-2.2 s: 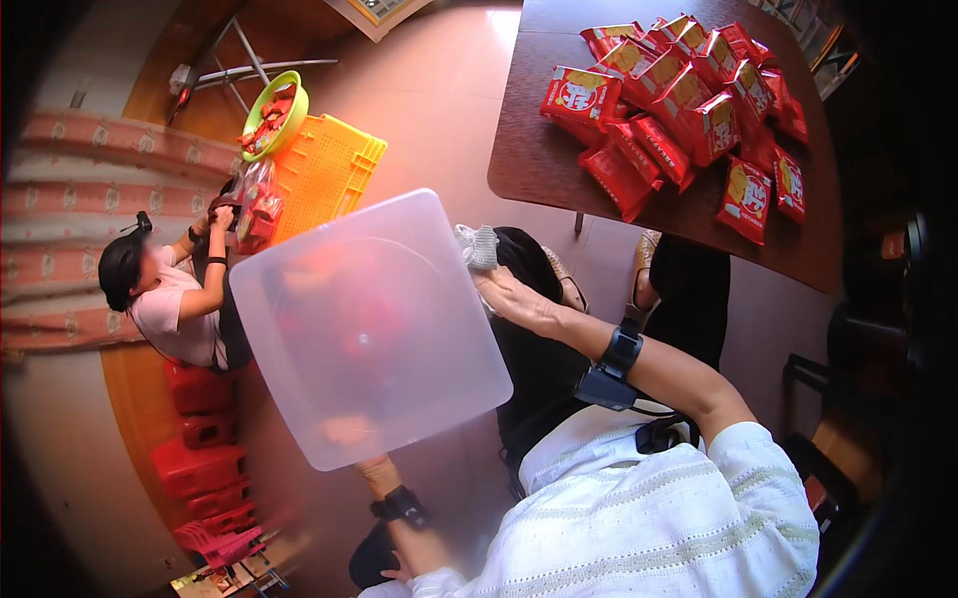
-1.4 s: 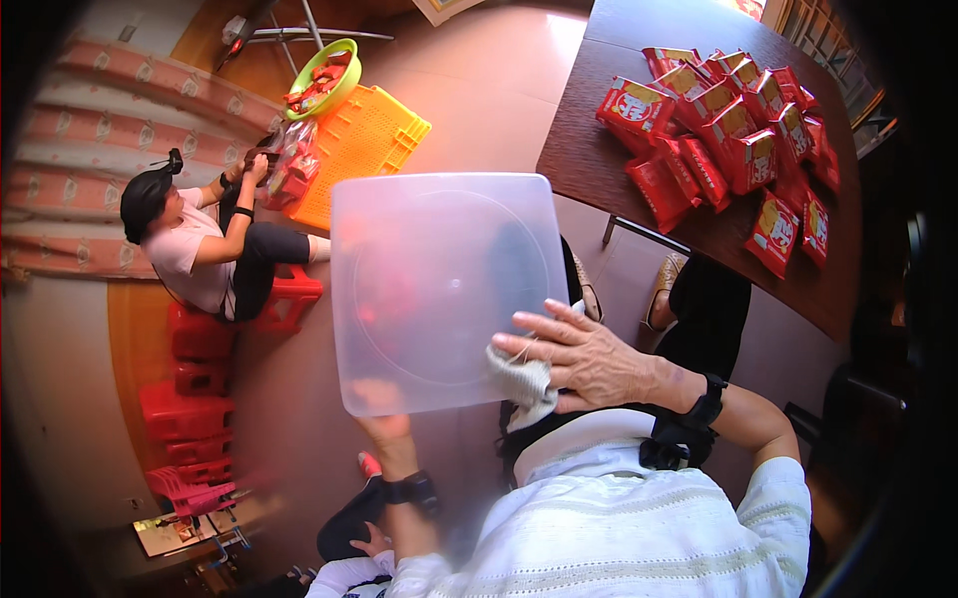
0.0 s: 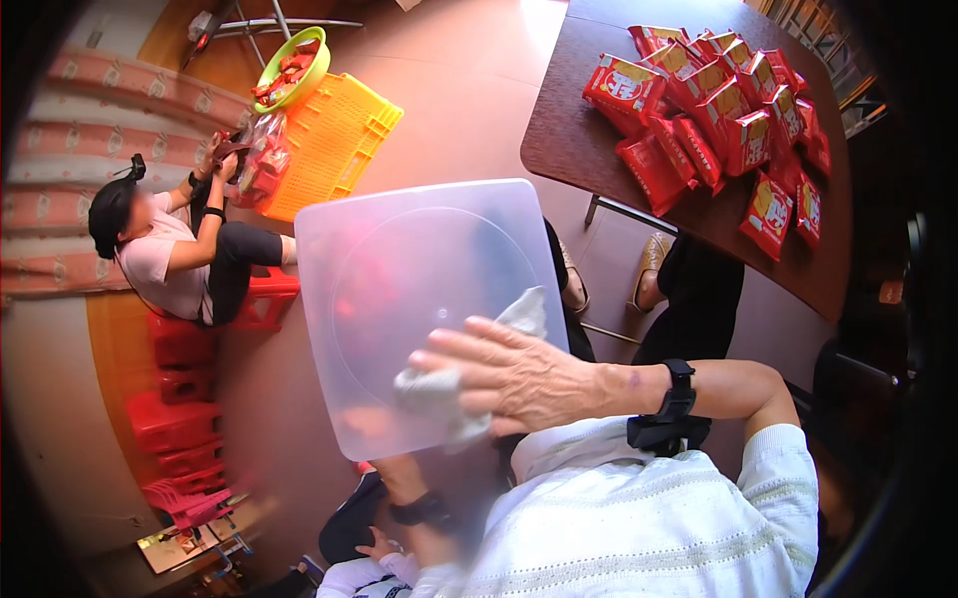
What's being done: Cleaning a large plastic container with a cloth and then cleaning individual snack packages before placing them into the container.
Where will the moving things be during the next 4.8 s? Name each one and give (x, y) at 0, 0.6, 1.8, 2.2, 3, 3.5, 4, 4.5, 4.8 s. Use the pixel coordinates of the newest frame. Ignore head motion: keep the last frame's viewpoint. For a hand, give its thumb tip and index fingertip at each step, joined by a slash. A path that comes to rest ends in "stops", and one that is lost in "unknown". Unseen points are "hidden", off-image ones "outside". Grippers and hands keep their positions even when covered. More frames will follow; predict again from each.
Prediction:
clear plastic container: (431, 314) (433, 323) (393, 271) (401, 296) (404, 297) (391, 299) (383, 321) (443, 242) (462, 198)
gray cleaning cloth: (449, 392) (483, 196) (374, 393) (358, 239) (473, 182) (528, 319) (541, 326) (642, 304) (744, 336)
left hand: (341, 415)/(356, 422) (348, 419)/(359, 422) (327, 413)/(362, 395) (339, 426)/(381, 433) (319, 408)/(349, 417) (316, 420)/(328, 390) (461, 409)/(462, 381) (464, 305)/(434, 241) (445, 224)/(416, 171)
right hand: (479, 427)/(439, 395) (497, 241)/(481, 197) (421, 399)/(406, 379) (389, 237)/(375, 217) (477, 189)/(479, 183) (517, 302)/(518, 298) (526, 311)/(535, 318) (643, 291)/(635, 311) (752, 370)/(737, 340)

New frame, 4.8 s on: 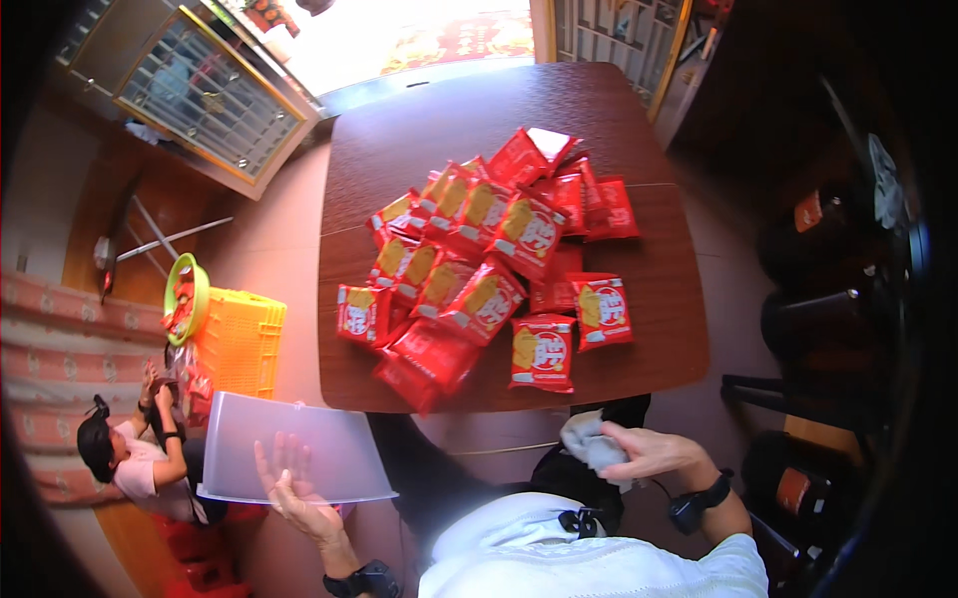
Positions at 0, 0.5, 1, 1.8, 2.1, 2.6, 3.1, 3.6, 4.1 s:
clear plastic container: (292, 451) (284, 450) (278, 447) (278, 444) (277, 435) (277, 419) (276, 401) (276, 415) (264, 433)
gray cleaning cloth: (593, 444) (697, 405) (224, 186) (370, 198) (440, 157) (643, 111) (571, 69) (397, 109) (340, 228)
left hand: (284, 477)/(259, 442) (306, 490)/(276, 441) (357, 527)/(314, 473) (348, 508)/(307, 468) unknown
right hand: (604, 477)/(593, 444) (709, 429)/(710, 356) (131, 142)/(176, 98) (371, 197)/(352, 182) (436, 166)/(428, 145) (653, 118)/(635, 93) (556, 69)/(554, 63) (403, 115)/(383, 101) (368, 227)/(337, 231)

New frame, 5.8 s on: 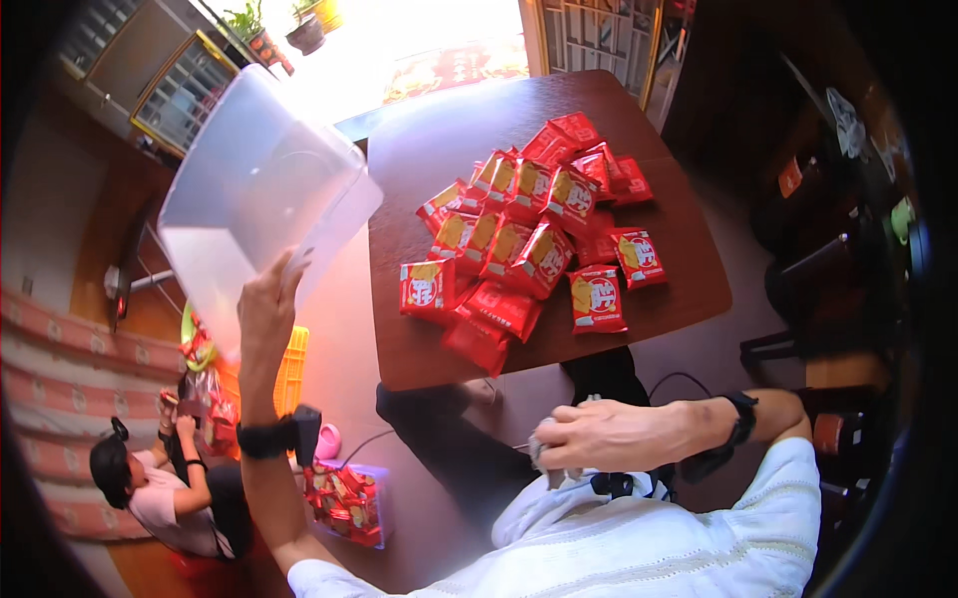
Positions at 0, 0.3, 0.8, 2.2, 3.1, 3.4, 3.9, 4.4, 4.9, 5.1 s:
clear plastic container: (266, 209) (363, 150) (387, 143) (388, 152) stops
gray cleaning cloth: (551, 453) (606, 424) (612, 426) (675, 348) (674, 351) (674, 392) (648, 391) (663, 406) (665, 392) (645, 389)
brown wooden table: (539, 232) (539, 232) (539, 232) (545, 231) (551, 229) (544, 268) stops
left hand: (298, 271)/(300, 252) (380, 179)/(383, 162) (401, 173)/(404, 165) (373, 332)/(383, 342) (384, 321)/(392, 321) (385, 362)/(409, 347) (550, 480)/(558, 475) (548, 478)/(564, 481) (549, 483)/(558, 482) (550, 488)/(555, 490)
right hand: (573, 464)/(557, 461) (626, 433)/(617, 430) (630, 428)/(621, 427) (690, 304)/(677, 302) (692, 306)/(680, 308) (676, 364)/(668, 361) (637, 378)/(644, 376) (647, 391)/(667, 386) (654, 377)/(666, 379) (635, 379)/(641, 376)

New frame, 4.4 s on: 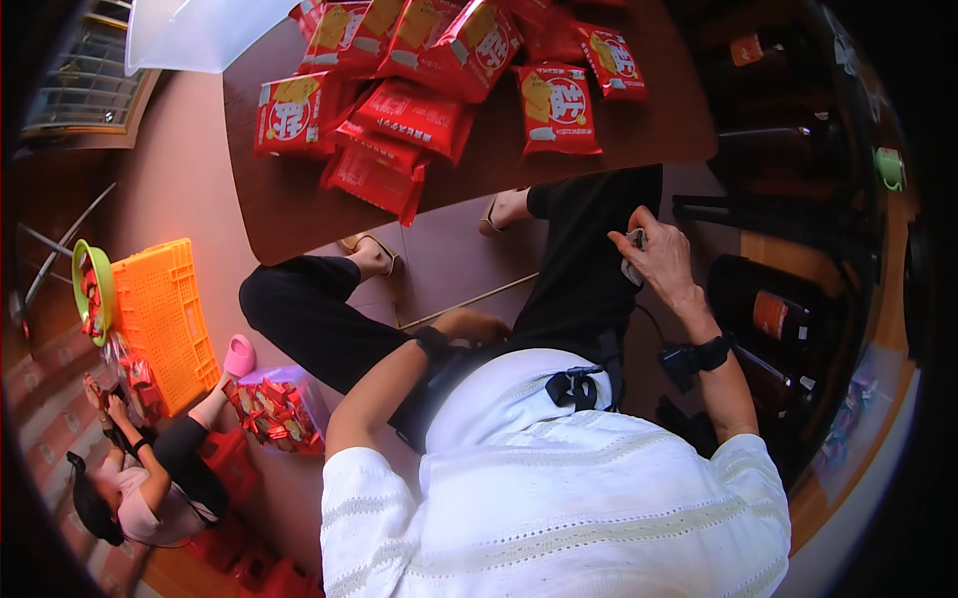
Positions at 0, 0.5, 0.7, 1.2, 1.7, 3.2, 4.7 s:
gray cleaning cloth: (633, 257) (639, 241) (612, 235) hidden hidden (550, 69) (386, 36)
red snack package: (557, 109) (557, 109) (557, 109) (557, 109) (557, 109) (491, 1) (247, 153)
left hand: (495, 345)/(512, 345) (496, 350)/(505, 346) (498, 356)/(503, 356) (501, 321)/(504, 319) (500, 271)/(508, 243) (549, 120)/(498, 19) (175, 203)/(230, 119)
right hand: (612, 237)/(635, 232) (623, 220)/(639, 224) (596, 222)/(605, 219) (622, 171)/(621, 153) (606, 183)/(607, 170) (572, 135)/(553, 69) (393, 52)/outside

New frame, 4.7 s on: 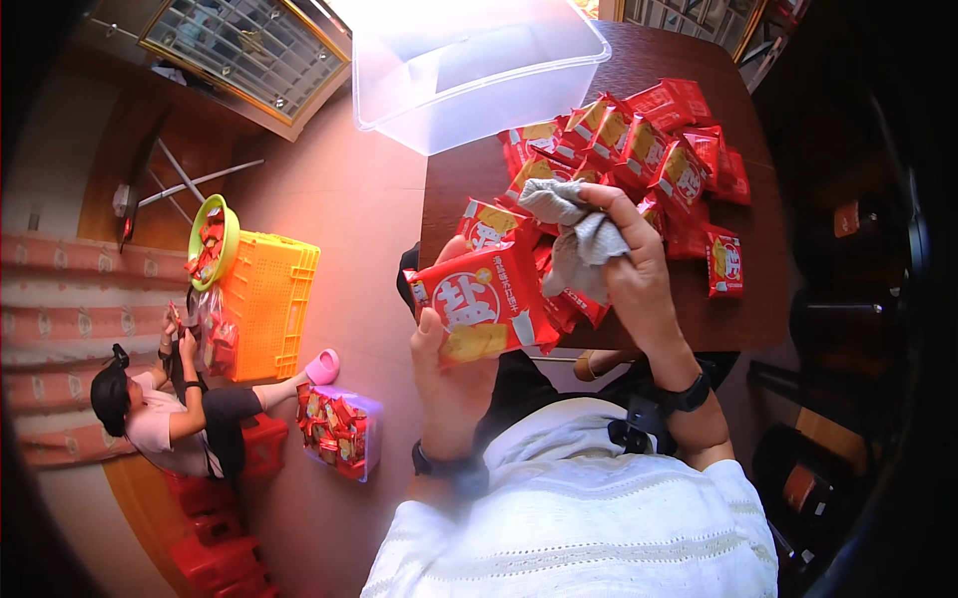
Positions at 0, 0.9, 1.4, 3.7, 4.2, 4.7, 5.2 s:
gray cleaning cloth: (576, 236) (571, 321) (644, 284) (757, 369) (646, 293) (547, 323) (434, 317)
red snack package: (479, 303) (507, 297) (552, 223) (437, 133) stops
red snack package: (491, 227) (491, 227) hidden (493, 235) (452, 239) (433, 314) (435, 380)
left hand: (416, 309)/(452, 247) (454, 309)/(466, 268) (484, 237)/(494, 197) (486, 258)/(456, 223) (447, 253)/(426, 227) (403, 306)/(424, 253) (357, 312)/(429, 259)
right hand: (577, 249)/(573, 194) (539, 319)/(529, 285) (624, 296)/(630, 246) (784, 395)/(764, 333) (629, 316)/(648, 257) (562, 354)/(557, 311) (463, 381)/(422, 350)

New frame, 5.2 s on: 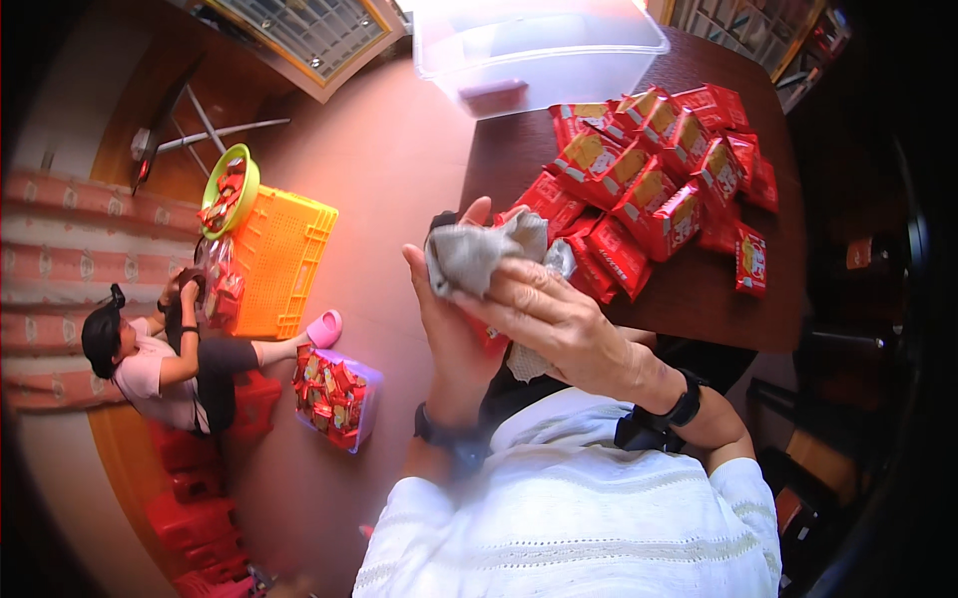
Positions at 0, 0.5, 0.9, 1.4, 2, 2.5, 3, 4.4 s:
gray cleaning cloth: (486, 262) (419, 289) (363, 272) (386, 308) (381, 303) (371, 268) (396, 273) (699, 301)
red snack package: (482, 326) (436, 287) (383, 328) (386, 348) (361, 305) (401, 327) (374, 292) (483, 47)
left hand: (404, 248)/(485, 206) (358, 269)/(422, 214) (313, 321)/(360, 268) (316, 333)/(360, 288) (325, 323)/(377, 266) (341, 332)/(380, 275) (352, 292)/(376, 241) (474, 48)/(479, 38)
right hand: (506, 334)/(472, 293) (439, 345)/(402, 326) (393, 299)/(362, 262) (391, 347)/(386, 317) (418, 372)/(374, 322) (409, 294)/(369, 257) (437, 334)/(404, 276) (700, 302)/(703, 294)

